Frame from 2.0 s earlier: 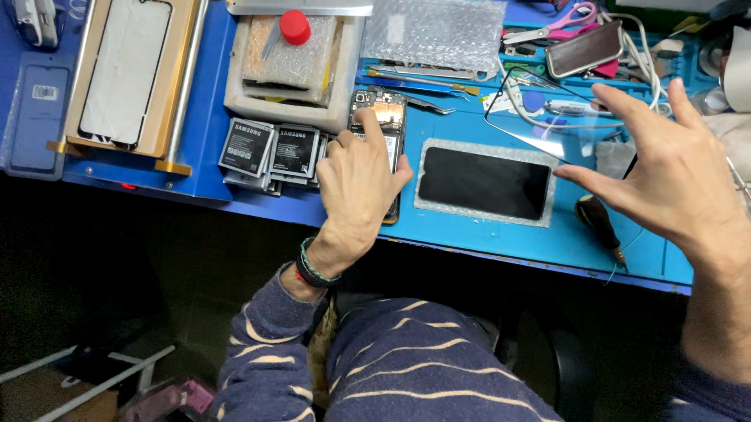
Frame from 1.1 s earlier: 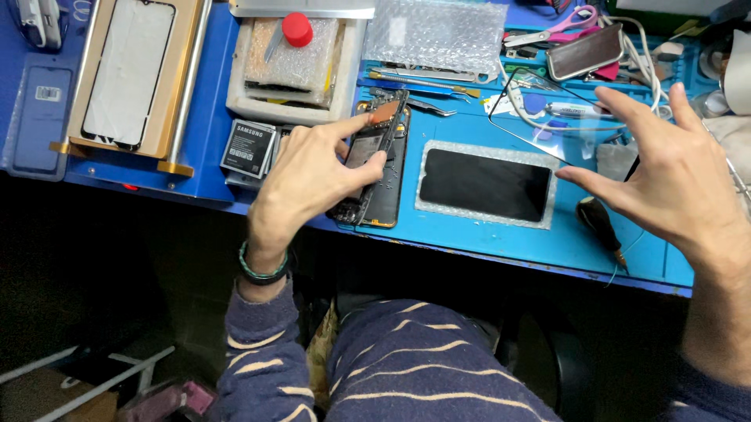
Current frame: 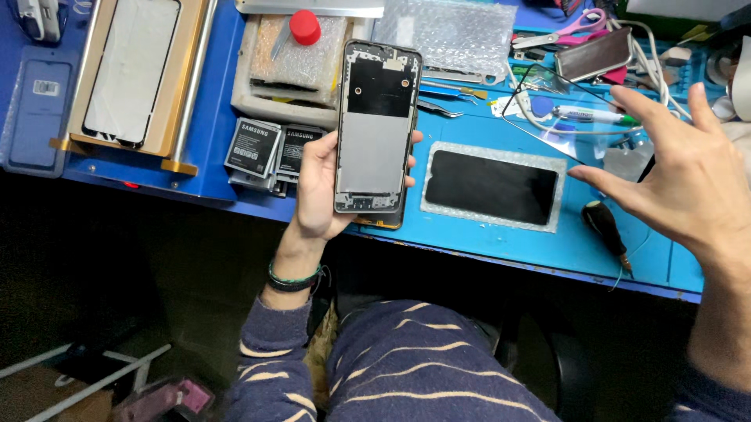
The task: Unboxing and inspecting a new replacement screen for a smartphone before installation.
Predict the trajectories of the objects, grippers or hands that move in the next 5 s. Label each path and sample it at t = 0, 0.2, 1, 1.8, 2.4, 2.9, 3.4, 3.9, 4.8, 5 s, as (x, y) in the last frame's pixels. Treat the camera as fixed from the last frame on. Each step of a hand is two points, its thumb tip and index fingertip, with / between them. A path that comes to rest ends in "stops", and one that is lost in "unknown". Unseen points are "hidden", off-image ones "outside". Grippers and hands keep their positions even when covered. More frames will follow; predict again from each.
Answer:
opened smartphone chassis: (377, 127) (369, 132) (367, 130) (364, 128) (359, 131) (361, 135) (361, 129) stops
black-bordered clear front glass: (580, 123) (579, 123) (578, 123) (579, 124) (573, 130) (568, 134) stops
left hand: (331, 126)/(403, 118) (330, 122)/(410, 121) (322, 118)/(400, 117) (321, 117)/(395, 116) (310, 121)/(383, 124) (346, 130)/(373, 113) (321, 114)/(388, 124) (321, 116)/(384, 118) (325, 120)/(392, 124) (339, 133)/(372, 109)
right hand: (581, 176)/(621, 87) (582, 175)/(622, 86) (577, 173)/(615, 85) (576, 175)/(617, 87) (569, 182)/(601, 91) (574, 183)/(612, 93) (573, 185)/(612, 95) (572, 187)/(608, 97) stops

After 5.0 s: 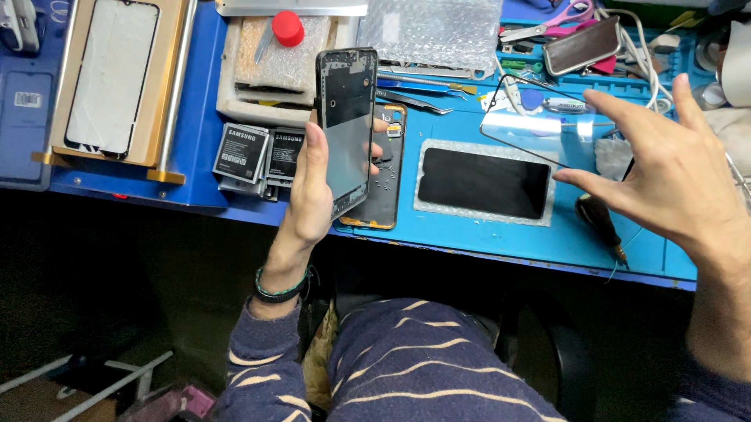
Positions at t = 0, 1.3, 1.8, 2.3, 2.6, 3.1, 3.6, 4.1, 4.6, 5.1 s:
opened smartphone chassis: (347, 131) (362, 121) (362, 119) (385, 162) (379, 168) (377, 172) (378, 173) (373, 168) (376, 168) (368, 167)
left hand: (324, 138)/(359, 111) (349, 147)/(359, 98) (365, 157)/(366, 98) (415, 186)/(388, 137) (411, 184)/(386, 136) (410, 185)/(384, 136) (408, 180)/(376, 133) (402, 171)/(367, 127) (403, 172)/(370, 124) (443, 199)/(442, 103)
right hand: (563, 182)/(594, 90) (567, 182)/(593, 95) (568, 178)/(587, 100) (567, 179)/(590, 96) (568, 180)/(593, 96) (568, 181)/(593, 94) (566, 184)/(586, 100) (564, 182)/(585, 99) (566, 183)/(586, 99) (551, 198)/(567, 117)

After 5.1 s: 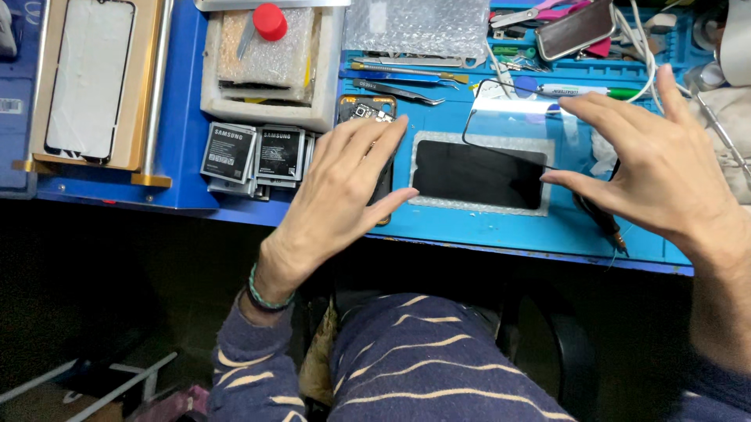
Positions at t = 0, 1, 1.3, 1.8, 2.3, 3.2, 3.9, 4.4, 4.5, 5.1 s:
black-bordered clear front glass: (540, 127) (507, 150) (502, 143) (500, 137) (510, 141) (574, 147) (590, 250) (548, 178) (530, 132) (489, 62)
left hand: (435, 194)/(430, 95) (460, 193)/(493, 86) (471, 186)/(473, 67) (468, 189)/(472, 61) (470, 210)/(470, 68) (444, 141)/(466, 62) (523, 302)/(672, 217) (486, 208)/(570, 52) (486, 194)/(546, 26) (502, 137)/outside
right hand: (545, 189)/(560, 105) (515, 197)/(525, 120) (519, 195)/(545, 87) (517, 186)/(529, 102) (536, 186)/(544, 102) (707, 208)/(583, 132) (609, 223)/(572, 214) outside/(626, 50) outside/(651, 65) (519, 208)/(526, 155)

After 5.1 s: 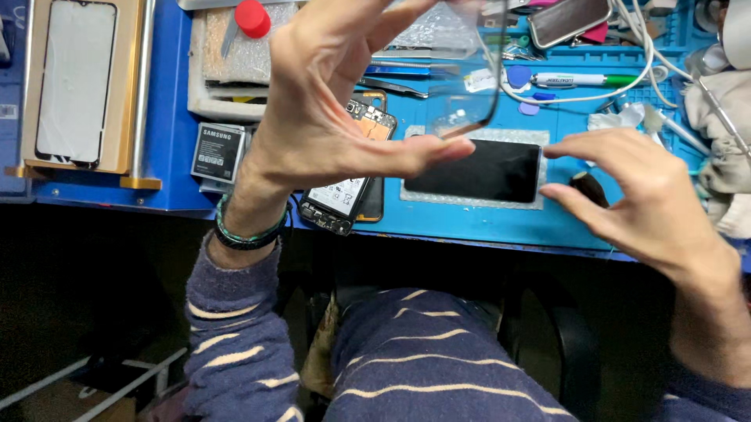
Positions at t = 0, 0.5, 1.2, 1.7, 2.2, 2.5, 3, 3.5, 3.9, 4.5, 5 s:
black-bordered clear front glass: (467, 59) (489, 55) (483, 54) (486, 49) (479, 53) (480, 63) (473, 99) (454, 97) (446, 104) (448, 111) (446, 121)
replacement LCD panel with orange flex cable: (473, 170) (468, 170) (490, 166) (687, 87) (663, 108) (652, 103) (708, 104) (667, 127) (643, 127) (611, 121) (547, 118)
left hand: (486, 135)/outside (482, 136)/(454, 5) (472, 129)/(446, 2) (483, 129)/outside (477, 129)/outside (480, 138)/outside (468, 172)/(476, 54) (457, 167)/(458, 56) (457, 166)/(463, 57) (459, 172)/(456, 43) (452, 174)/(450, 70)
right hand: (513, 204)/(519, 149) (479, 206)/(480, 147) (511, 191)/(514, 116) outside/(628, 60) (674, 124)/(635, 116) (632, 130)/(634, 95) (629, 157)/(662, 87) (735, 161)/(589, 109) (691, 138)/(580, 113) (576, 169)/(602, 94) (523, 178)/(568, 102)

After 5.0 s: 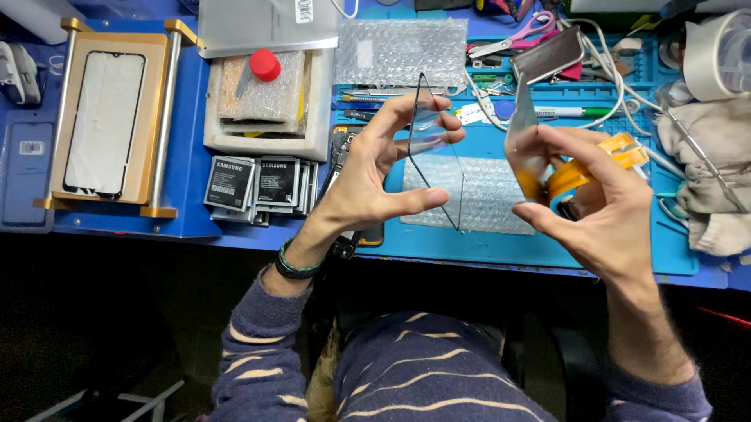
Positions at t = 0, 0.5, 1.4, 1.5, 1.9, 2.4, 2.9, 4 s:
black-bordered clear front glass: (437, 150) (434, 155) (436, 168) (435, 167) (438, 164) (446, 166) (448, 160) (459, 152)
replacement LCD panel with orange flex cable: (524, 147) (509, 154) (464, 165) (465, 165) (470, 167) (470, 169) (473, 168) (495, 147)
left hand: (443, 197)/(438, 107) (442, 204)/(442, 96) (440, 215)/(438, 114) (438, 211)/(433, 118) (438, 216)/(424, 128) (435, 218)/(426, 128) (437, 202)/(428, 122) (438, 204)/(418, 127)
right hand: (510, 200)/(546, 132) (493, 210)/(530, 136) (461, 220)/(494, 134) (463, 218)/(495, 132) (473, 220)/(492, 133) (479, 203)/(479, 134) (483, 198)/(479, 122) (533, 205)/(508, 100)

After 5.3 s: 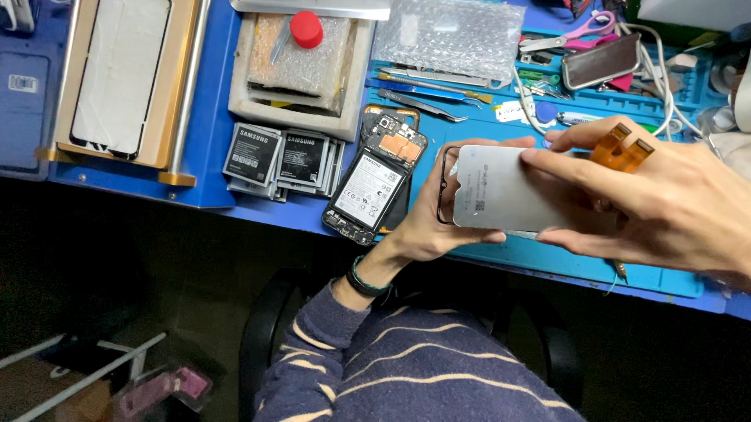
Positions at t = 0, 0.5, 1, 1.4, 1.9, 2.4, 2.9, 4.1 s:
replacement LCD panel with orange flex cable: (535, 190) (527, 193) (521, 191) stops

